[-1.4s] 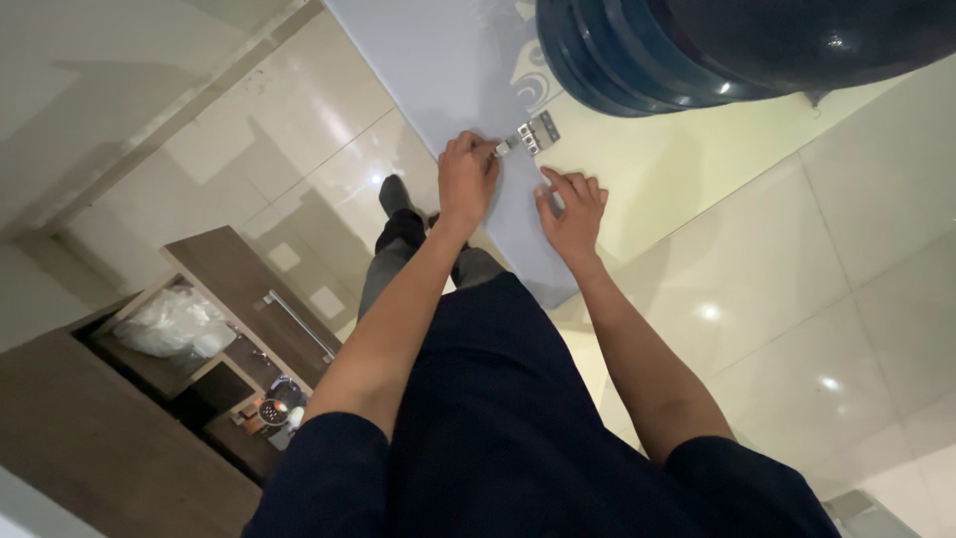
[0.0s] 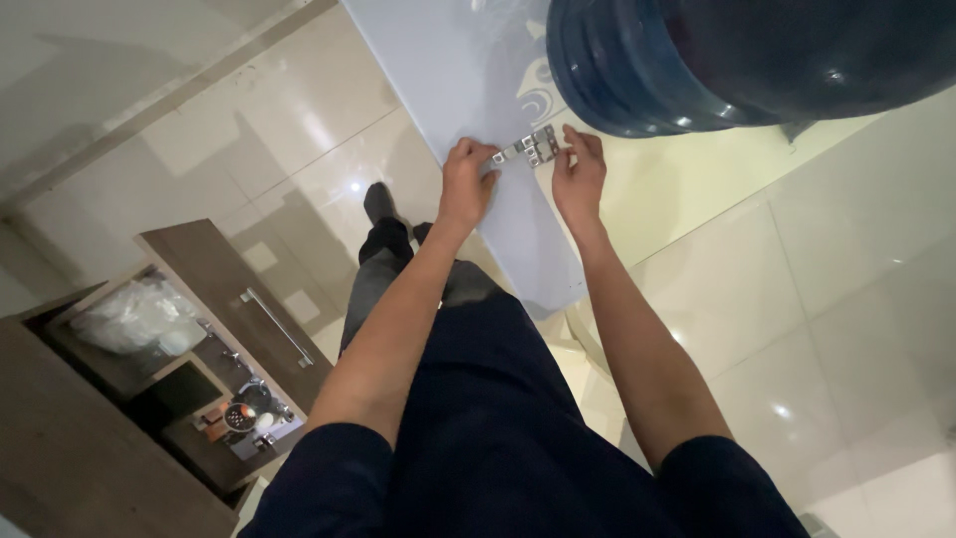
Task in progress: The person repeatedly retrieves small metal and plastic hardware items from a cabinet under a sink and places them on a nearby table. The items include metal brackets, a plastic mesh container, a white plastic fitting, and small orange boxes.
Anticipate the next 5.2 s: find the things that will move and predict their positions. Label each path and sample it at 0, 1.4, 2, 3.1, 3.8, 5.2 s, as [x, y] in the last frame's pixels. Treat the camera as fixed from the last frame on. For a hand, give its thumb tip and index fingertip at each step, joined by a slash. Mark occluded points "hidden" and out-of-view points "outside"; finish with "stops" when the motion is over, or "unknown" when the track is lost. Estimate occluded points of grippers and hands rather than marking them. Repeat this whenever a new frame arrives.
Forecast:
left hand: [494, 175]/[498, 151] [483, 181]/[483, 158] [367, 261]/[361, 249] [286, 528]/[279, 520] outside/[305, 530] [331, 411]/[312, 387]
right hand: [566, 152]/[564, 126] [569, 158]/[575, 139] [522, 215]/[520, 214] [290, 450]/[279, 445] [263, 450]/[260, 438] [334, 401]/[337, 396]

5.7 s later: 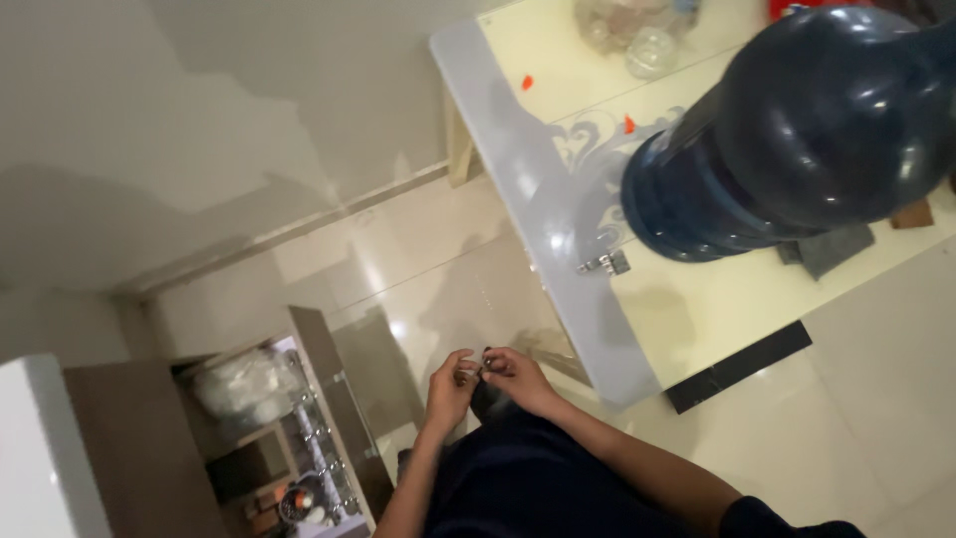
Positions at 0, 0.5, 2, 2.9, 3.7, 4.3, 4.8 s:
small metal bracket: [484, 368] [551, 334] [589, 278] stops
left hand: [473, 378]/[471, 353] [541, 337]/[544, 322] [579, 265]/[596, 252] [578, 263]/[596, 255] [576, 267]/[592, 250] [509, 321]/[511, 305] [411, 431]/[404, 418]
right hand: [486, 377]/[485, 356] [556, 343]/[555, 326] [590, 279]/[598, 278] [594, 273]/[602, 269] [596, 283]/[606, 280] [563, 323]/[560, 325] [493, 371]/[488, 365]

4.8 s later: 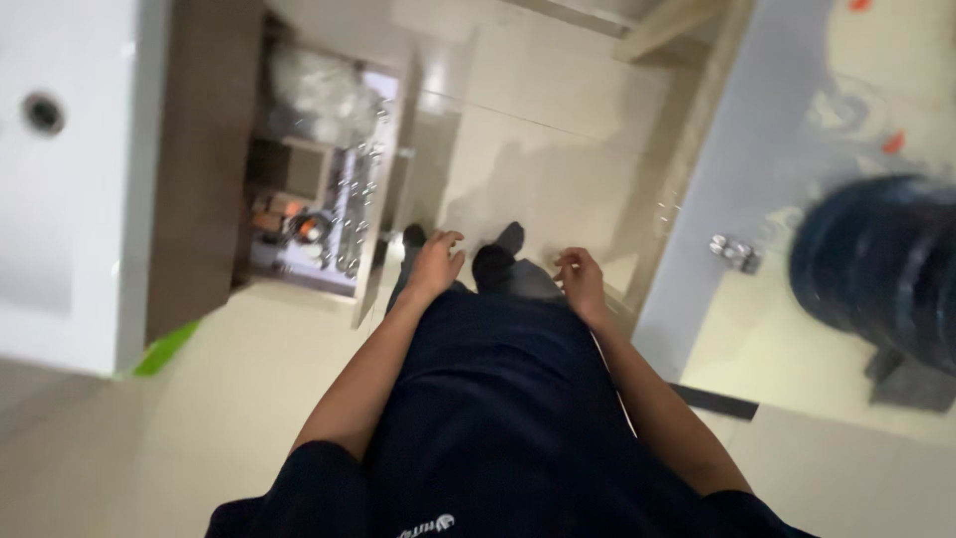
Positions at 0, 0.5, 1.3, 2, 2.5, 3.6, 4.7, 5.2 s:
small metal bracket: hidden hidden hidden [284, 261] [289, 261] [353, 300] [628, 263] [703, 294]
left hand: [461, 253]/[460, 238] [335, 311]/[333, 297] [279, 403]/[276, 395] [287, 411]/[284, 404] [283, 419]/[279, 408] [356, 298]/[365, 279] [607, 250]/[615, 245] [657, 267]/[669, 258]
right hand: [564, 261]/[563, 253] [430, 275]/[429, 273] [288, 275]/[291, 263] [283, 271]/[292, 264] [297, 270]/[312, 263] [364, 307]/[359, 303] [619, 270]/[631, 257] [685, 295]/[698, 293]

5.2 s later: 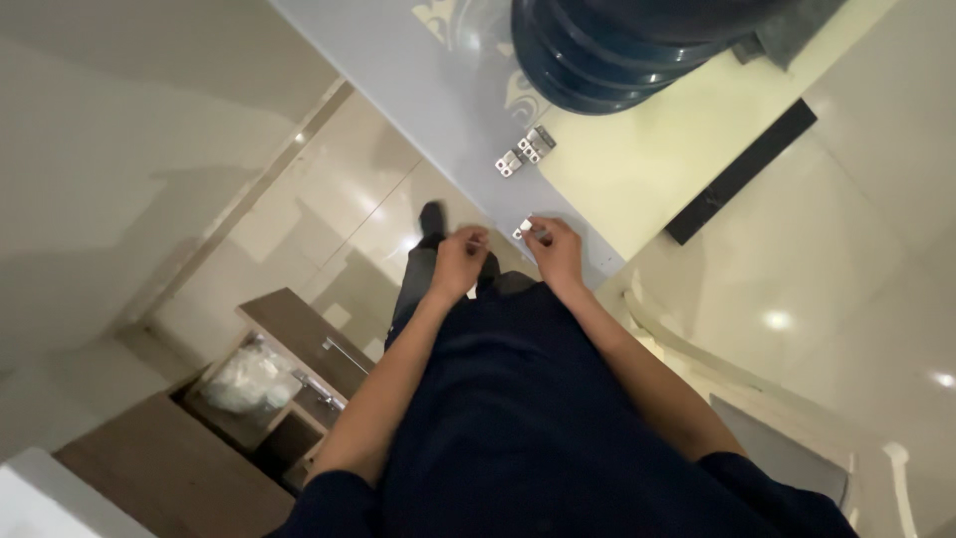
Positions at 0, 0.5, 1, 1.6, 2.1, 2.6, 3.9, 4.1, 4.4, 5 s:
small metal bracket: [523, 229] [522, 188] [521, 179] stops
left hand: [485, 246]/[484, 231] [477, 181]/[483, 161] [493, 177]/[505, 152] [502, 171]/[510, 148] [504, 170]/[510, 147] [502, 172]/[510, 150] [425, 274]/[421, 259] [386, 315]/[380, 302] [373, 413]/[363, 403] [412, 529]/[402, 525]
right hand: [525, 234]/[531, 220] [521, 192]/[532, 176] [517, 183]/[531, 169] [518, 181]/[533, 166] [518, 181]/[533, 166] [516, 181]/[534, 166] [472, 257]/[467, 241] [439, 279]/[433, 265] [400, 346]/[403, 339] [405, 457]/[418, 445]

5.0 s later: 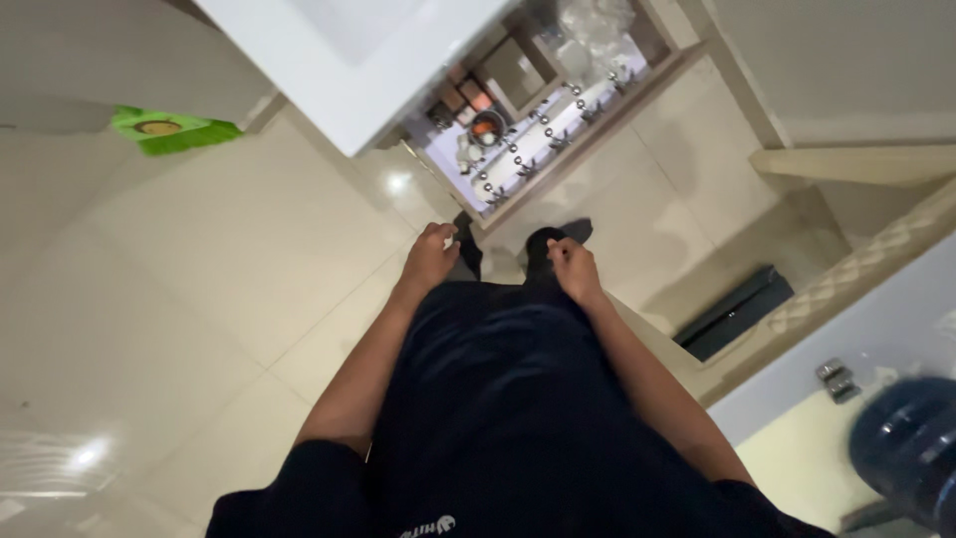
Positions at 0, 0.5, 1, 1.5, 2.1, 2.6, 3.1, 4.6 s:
gray plastic mesh cup: [485, 130] [485, 130] [485, 130] [485, 130] [484, 137] [497, 178] [605, 250] outside
left hand: [457, 244]/[456, 229] [425, 254]/[422, 240] [424, 267]/[421, 256] [438, 290]/[435, 286] [388, 295]/[385, 291] [451, 210]/[451, 155] [573, 272]/[613, 172] [919, 371]/outside
right hand: [550, 243]/[553, 254] [532, 214]/[519, 204] [509, 174]/[509, 168] [496, 156]/[504, 152] [499, 141]/[500, 147] [515, 204]/[513, 202] [624, 279]/[630, 273] [935, 380]/outside

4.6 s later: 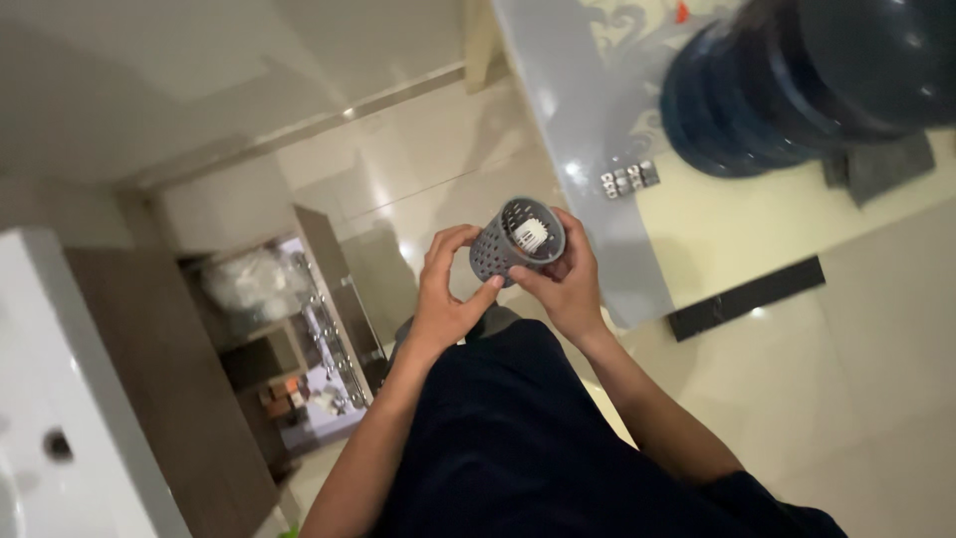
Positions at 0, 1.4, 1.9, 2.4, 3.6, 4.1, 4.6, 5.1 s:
gray plastic mesh cup: [518, 241] [717, 185] [713, 182] [697, 193] hidden hidden hidden hidden
left hand: [500, 279]/[478, 229] [584, 198]/[589, 176] [536, 228]/[532, 209] [433, 304]/[423, 287] [356, 525]/[343, 516] [344, 530]/[332, 522] [378, 529]/[368, 518] outside/[400, 535]
right hand: [512, 271]/[542, 211] [683, 201]/[730, 194] [680, 201]/[730, 197] [607, 243]/[642, 225] [335, 416]/[323, 408] [316, 421]/[320, 413] [297, 446]/[296, 434] [303, 436]/[300, 420]

